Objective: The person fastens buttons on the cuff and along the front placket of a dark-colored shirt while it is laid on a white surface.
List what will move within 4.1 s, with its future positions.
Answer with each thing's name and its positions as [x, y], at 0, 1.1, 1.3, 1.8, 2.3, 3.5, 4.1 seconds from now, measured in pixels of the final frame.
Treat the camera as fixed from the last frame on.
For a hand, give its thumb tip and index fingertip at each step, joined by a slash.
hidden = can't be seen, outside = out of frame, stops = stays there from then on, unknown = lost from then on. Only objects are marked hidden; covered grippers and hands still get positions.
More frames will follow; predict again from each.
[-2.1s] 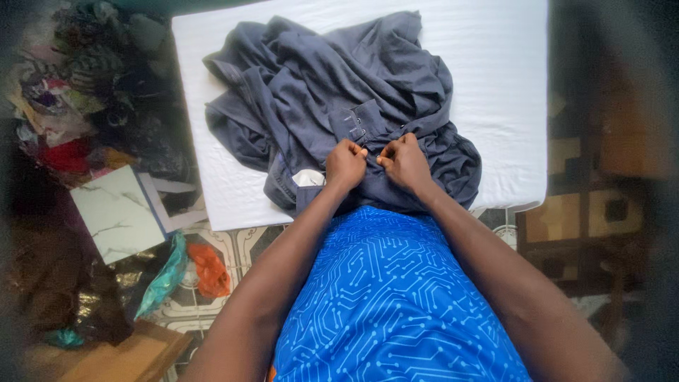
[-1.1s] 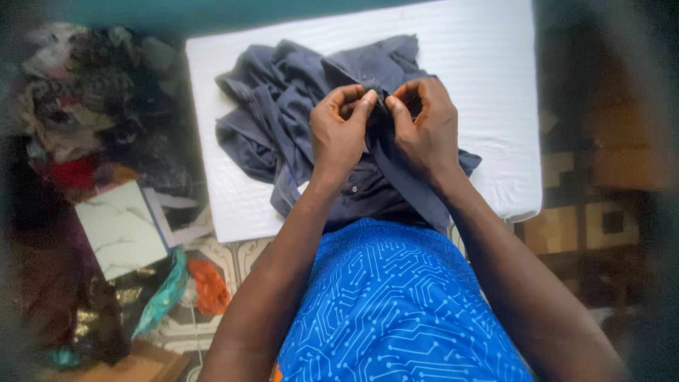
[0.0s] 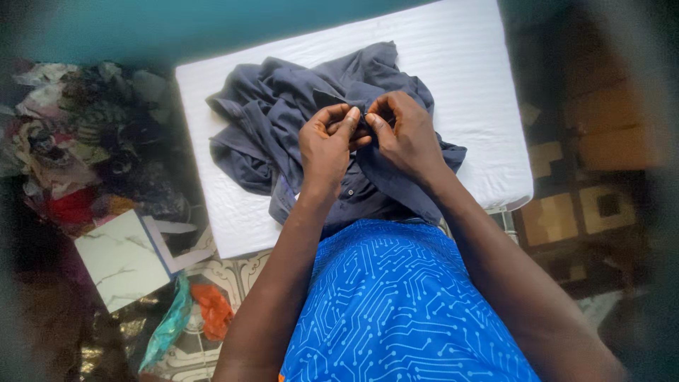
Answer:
left hand: [355, 111]/[356, 109] [368, 121]/[365, 117] [366, 127]/[366, 121] [365, 138]/[365, 134] [360, 149]/[357, 150] [355, 113]/[350, 107] [331, 109]/[332, 110]
right hand: [371, 115]/[375, 110] [374, 131]/[371, 124] [375, 128]/[372, 125] [375, 124]/[382, 114] [324, 202]/[338, 192] [362, 126]/[361, 115] [381, 113]/[392, 92]

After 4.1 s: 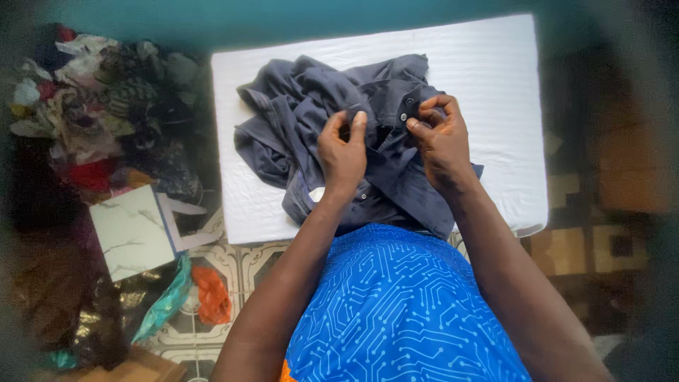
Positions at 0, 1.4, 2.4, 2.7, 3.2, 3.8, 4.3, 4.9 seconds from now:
dark gray button-up shirt: [354, 138] [359, 137] [349, 137] [350, 136] [353, 133] [361, 127] [348, 131] [347, 125]
left hand: [361, 113]/[361, 114] [384, 122]/[383, 119] [390, 128]/[386, 124] [398, 124]/[391, 121] [404, 129]/[399, 123] [391, 114]/[383, 112] [368, 122]/[372, 121] [360, 124]/[359, 131]
right hand: [408, 122]/[422, 104] [396, 124]/[395, 117] [408, 120]/[397, 123] [405, 122]/[402, 120] [413, 121]/[410, 113] [395, 116]/[395, 113] [381, 118]/[387, 115] [372, 119]/[373, 117]

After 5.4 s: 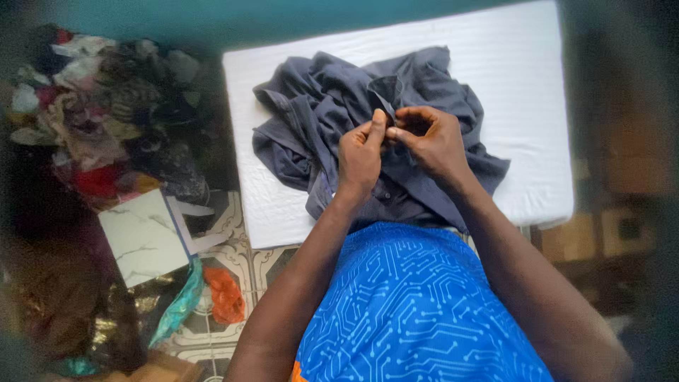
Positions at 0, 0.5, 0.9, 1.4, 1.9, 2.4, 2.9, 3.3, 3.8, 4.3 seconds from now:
left hand: [379, 115]/[398, 130] [396, 133]/[394, 122] [396, 131]/[392, 128] [396, 126]/[395, 119] [396, 123]/[393, 120] [391, 128]/[390, 123] [395, 133]/[389, 127] [390, 129]/[389, 124] [390, 124]/[386, 131] [384, 124]/[381, 123]
right hand: [395, 130]/[398, 118] [405, 124]/[401, 130] [405, 126]/[401, 128] [411, 124]/[406, 124] [408, 129]/[406, 121] [404, 126]/[401, 119] [403, 125]/[419, 116] stops

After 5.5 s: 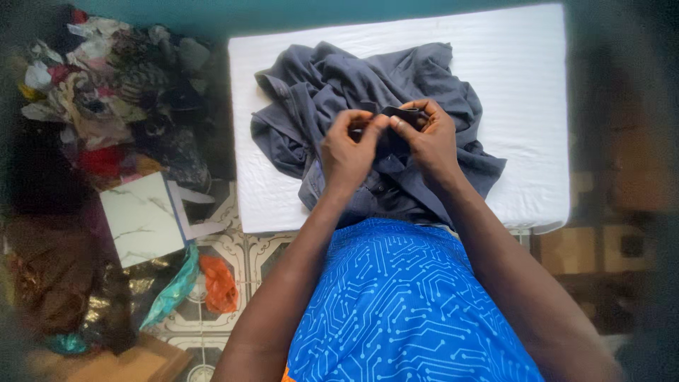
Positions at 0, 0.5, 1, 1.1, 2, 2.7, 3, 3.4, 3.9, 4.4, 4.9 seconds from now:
left hand: [381, 119]/[369, 117] [375, 121]/[377, 123] [371, 116]/[373, 118] [373, 117]/[376, 120] [379, 121]/[380, 112] [381, 124]/[379, 118] [381, 127]/[378, 120] [381, 121]/[378, 118] [383, 127]/[378, 128] stops
right hand: [393, 119]/[400, 109] [394, 117]/[410, 102] [379, 130]/[383, 122] [381, 125]/[386, 119] [395, 122]/[393, 115] [390, 120]/[396, 114] [396, 122]/[407, 109] [392, 122]/[406, 103] [390, 125]/[405, 104] [395, 129]/[408, 116] [392, 122]/[405, 103]

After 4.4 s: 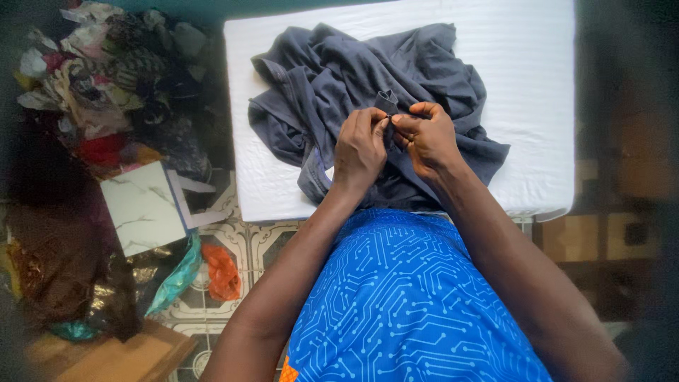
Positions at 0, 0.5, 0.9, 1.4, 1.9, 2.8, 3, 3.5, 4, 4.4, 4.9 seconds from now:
left hand: [384, 119]/[381, 117] [379, 112]/[379, 118] [371, 116]/[358, 104] [374, 117]/[365, 100] [372, 107]/[381, 110] [375, 115]/[381, 119] [372, 109]/[374, 134] [349, 103]/[376, 111] [374, 105]/[383, 116] [371, 106]/[382, 116] [413, 151]/[412, 148]
right hand: [398, 119]/[412, 104] [396, 111]/[409, 91] [402, 114]/[400, 106] [401, 111]/[403, 106] [400, 108]/[398, 104] [407, 109]/[408, 98] [416, 101]/[414, 102] [414, 102]/[412, 98] [412, 97]/[405, 104] [411, 100]/[400, 104] [419, 100]/[425, 93]

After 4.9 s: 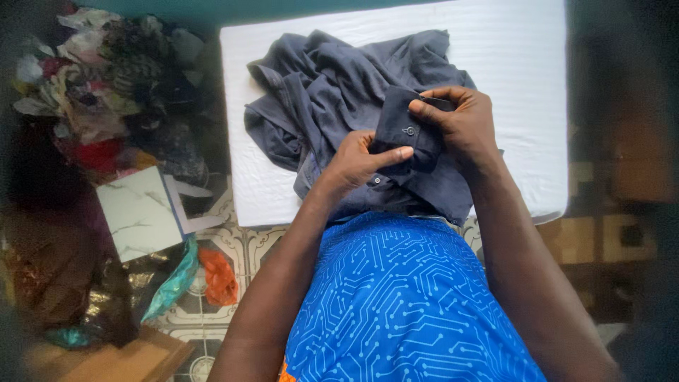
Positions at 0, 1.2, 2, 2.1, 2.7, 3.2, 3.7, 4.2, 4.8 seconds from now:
dark gray button-up shirt: [363, 119] [368, 113] [353, 123] [349, 129] [351, 127] [345, 126] [351, 126] [352, 130] [351, 132]
left hand: [408, 154]/[408, 152] [355, 100]/[360, 106] [376, 164]/[357, 129] [368, 162]/[346, 142] [354, 160]/[349, 164] [336, 152]/[334, 159] [433, 178]/[432, 142] [378, 160]/[368, 124] [419, 172]/[411, 129]
right hand: [413, 105]/[419, 98] [621, 90]/[613, 80] [481, 177]/[497, 156] [481, 186]/[494, 171] [430, 132]/[435, 126] [404, 90]/[406, 99] [432, 190]/[458, 155] [461, 203]/[499, 172] [438, 194]/[461, 161]

